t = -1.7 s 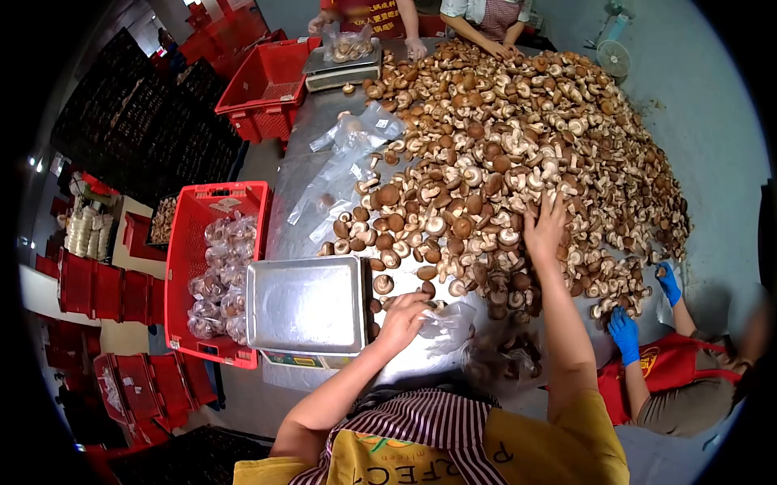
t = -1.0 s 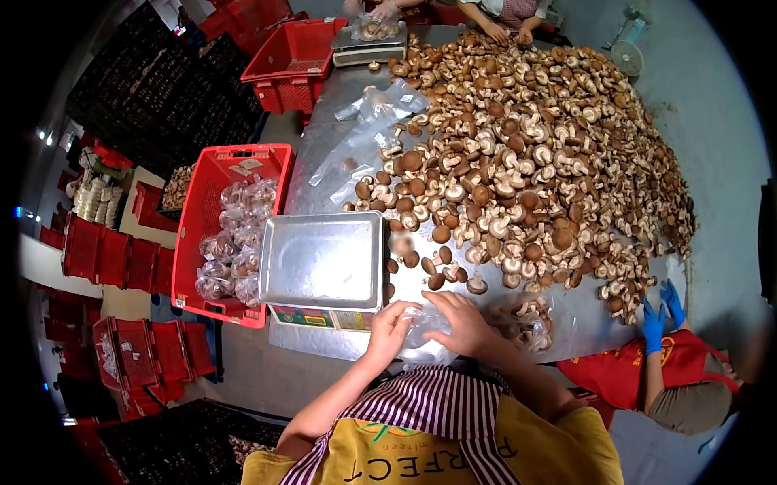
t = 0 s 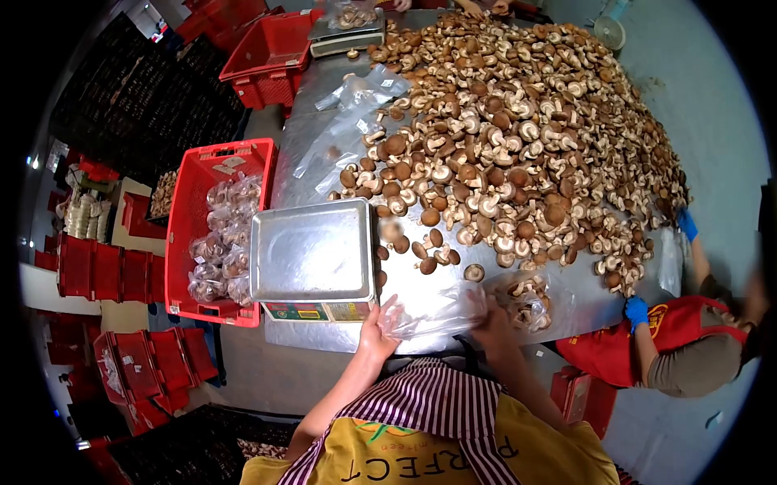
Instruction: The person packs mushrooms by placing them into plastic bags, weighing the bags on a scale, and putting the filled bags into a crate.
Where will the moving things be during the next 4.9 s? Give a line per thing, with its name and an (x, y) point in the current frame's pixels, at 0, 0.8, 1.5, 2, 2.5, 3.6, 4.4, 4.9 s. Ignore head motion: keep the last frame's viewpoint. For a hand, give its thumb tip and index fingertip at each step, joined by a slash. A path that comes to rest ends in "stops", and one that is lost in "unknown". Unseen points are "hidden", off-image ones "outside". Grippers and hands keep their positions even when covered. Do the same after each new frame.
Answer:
clear plastic bag of mushrooms: (431, 315) (465, 231) (457, 239) (449, 256) (448, 265) (276, 268) (248, 291) (261, 272)
left hand: (376, 306)/(395, 300) (445, 179)/(450, 187) (450, 202)/(450, 203) (417, 241)/(427, 243) (401, 247)/(408, 257) (256, 281)/(248, 273) (216, 286)/(212, 275) (252, 269)/(227, 255)
right hand: (482, 297)/(476, 293) (521, 202)/(507, 202) (483, 208)/(482, 209) (498, 263)/(488, 248) (510, 262)/(501, 250) (337, 247)/(325, 240) (288, 263)/(284, 259) (277, 271)/(272, 256)

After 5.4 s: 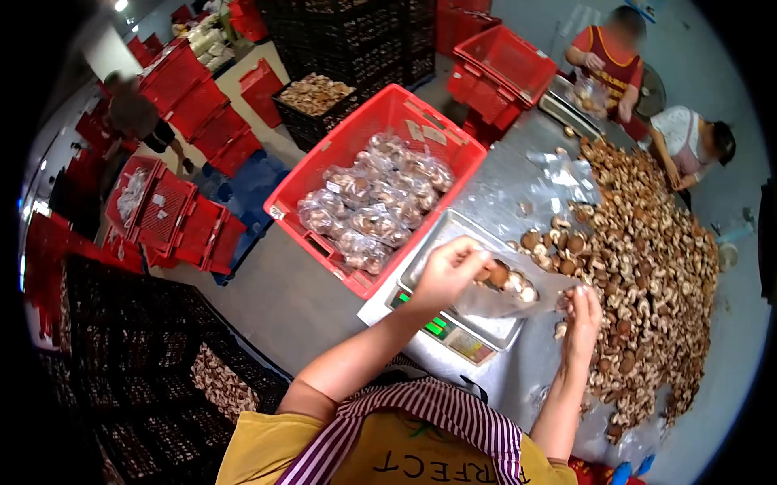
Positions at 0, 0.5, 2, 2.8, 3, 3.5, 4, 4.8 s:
clear plastic bag of mushrooms: (507, 285) (459, 292) (471, 305) (380, 184) (371, 192) hidden hidden hidden
clear plastic bag of mushrooms: (552, 405) (552, 405) (552, 405) (552, 405) (552, 405) (552, 405) (552, 405) (595, 300)
left hand: (487, 255)/(487, 262) (520, 305)/(520, 313) (482, 287)/(496, 273) (379, 158)/(382, 157) (372, 172)/(374, 169) (382, 179)/(385, 165) (369, 197)/(382, 170) (494, 253)/(489, 221)
right hand: (578, 290)/(570, 291) (528, 282)/(517, 275) (484, 294)/(482, 290) (498, 269)/(496, 262) (501, 264)/(500, 261) (509, 274)/(509, 269) (601, 427)/(621, 433) (642, 328)/(636, 321)

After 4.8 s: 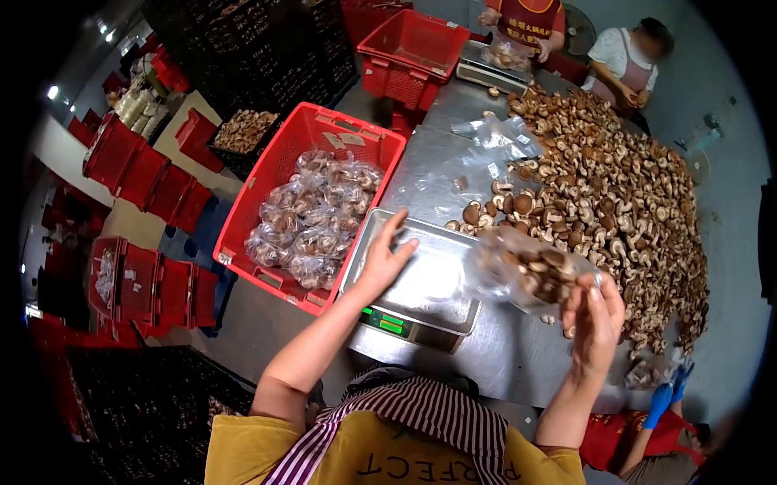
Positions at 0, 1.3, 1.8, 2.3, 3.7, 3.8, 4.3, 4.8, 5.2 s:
clear plastic bag of mushrooms: (524, 269) (434, 262) (430, 268) (418, 271) (425, 269) stops
left hand: (414, 244)/(403, 212) (405, 289)/(404, 270) (376, 252)/(382, 259) (354, 252)/(360, 257) (329, 258)/(333, 247) (334, 260)/(336, 249) (325, 267)/(334, 282) (338, 260)/(347, 267) (336, 249)/(344, 256)
right hand: (591, 288)/(582, 281) (426, 280)/(425, 270) (444, 287)/(450, 265) (413, 256)/(415, 245) (527, 241)/(532, 227) (536, 248)/(539, 237) (570, 301)/(566, 308) (538, 277)/(545, 272) (469, 264)/(474, 252)

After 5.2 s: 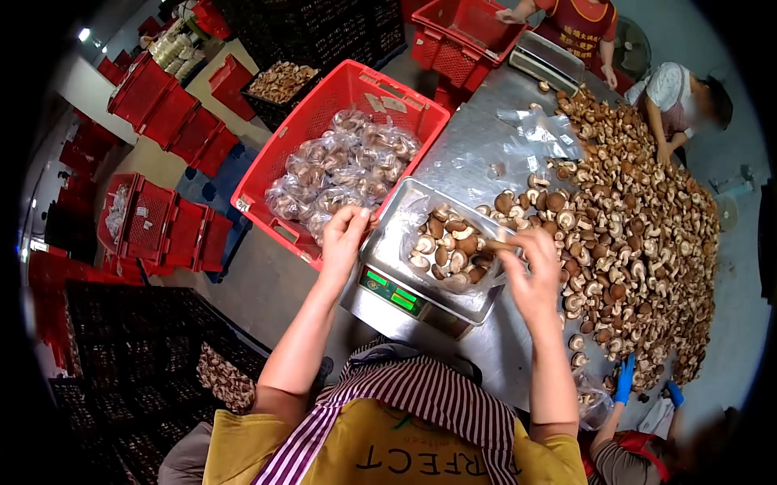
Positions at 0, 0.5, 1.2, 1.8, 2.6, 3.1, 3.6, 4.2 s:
clear plastic bag of mushrooms: (450, 246) (450, 246) (456, 251) (439, 265) (437, 252) (438, 261) (410, 231) (423, 245)
left hand: (365, 211)/(371, 220) (343, 207)/(348, 204) (411, 233)/(401, 214) (449, 240)/(452, 249) (416, 213)/(410, 218) (411, 207)/(417, 211) (441, 250)/(442, 254) (406, 192)/(417, 184)
right hand: (504, 253)/(511, 242) (523, 275)/(552, 252) (502, 269)/(512, 271) (489, 245)/(477, 233) (441, 295)/(443, 290) (468, 262)/(461, 265) (449, 250)/(442, 239) (415, 280)/(419, 276)

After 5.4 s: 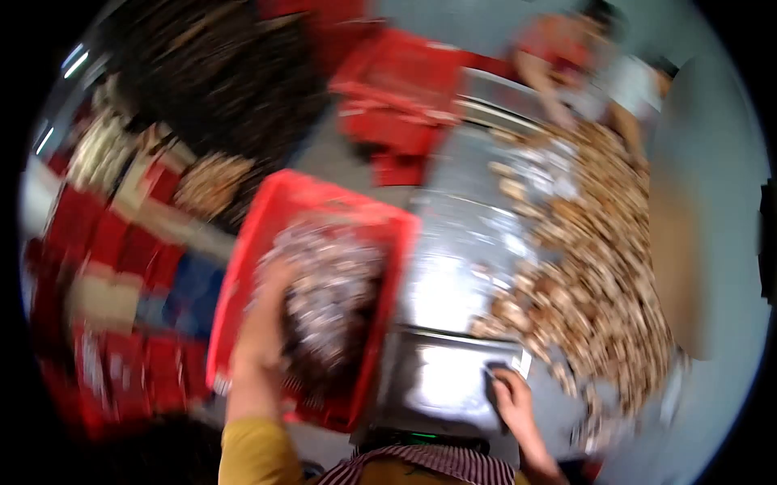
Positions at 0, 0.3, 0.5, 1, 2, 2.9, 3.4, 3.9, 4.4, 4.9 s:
clear plastic bag of mushrooms: (601, 430) (601, 430) (601, 430) (602, 438) (460, 387) (449, 391) (449, 391) (443, 400) (446, 409) (448, 433)
left hand: (299, 266)/(289, 263) (298, 265)/(289, 249) (298, 286)/(292, 264) (293, 342)/(286, 319) (427, 417)/(405, 388) (348, 435)/(321, 415) (345, 445)/(313, 426) (405, 406)/(387, 385) (409, 426)/(396, 406) (386, 430)/(359, 404)
right hand: (498, 384)/(498, 373) (548, 397)/(548, 392) (612, 431)/(620, 427) (643, 433)/(642, 433) (520, 402)/(517, 400) (590, 424)/(588, 413) (561, 479)/(552, 475) (477, 419)/(474, 412) (467, 393)/(458, 386) (562, 361)/(560, 360)

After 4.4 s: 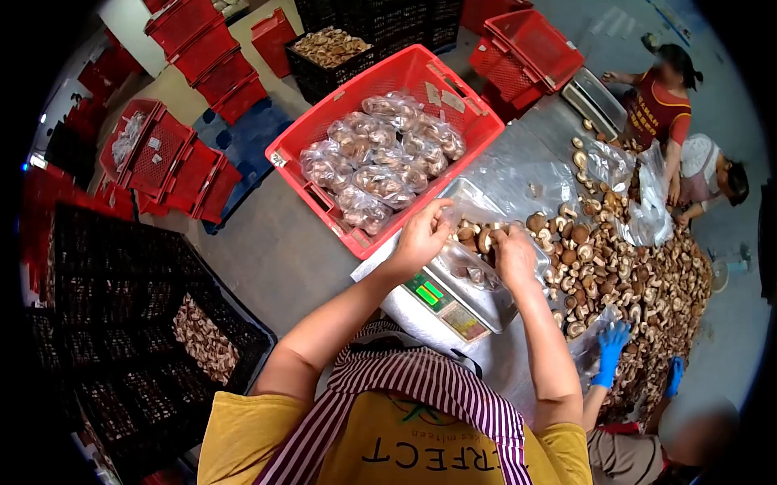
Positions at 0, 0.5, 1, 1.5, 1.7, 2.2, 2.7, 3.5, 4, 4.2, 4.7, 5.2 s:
clear plastic bag of mushrooms: (478, 246) (481, 249) (486, 248) (500, 255) (502, 261) (530, 272) (514, 284) (497, 267) (489, 253) (489, 256) (436, 146) (405, 91)
left hand: (451, 227)/(449, 205) (435, 213)/(421, 184) (465, 225)/(451, 180) (486, 207)/(477, 212) (483, 219)/(472, 223) (510, 220)/(519, 202) (520, 285)/(529, 276) (485, 213)/(486, 221) (466, 194)/(471, 191) (480, 259)/(494, 224) (437, 121)/(441, 124) (409, 100)/(411, 92)
right hand: (499, 245)/(495, 234) (574, 286)/(570, 288) (497, 265)/(541, 232) (558, 260)/(550, 263) (552, 275)/(542, 280) (566, 281)/(558, 283) (533, 262)/(518, 253) (529, 254)/(517, 247) (474, 307)/(483, 302) (503, 271)/(504, 271) (532, 247)/(534, 231) (498, 239)/(499, 226)

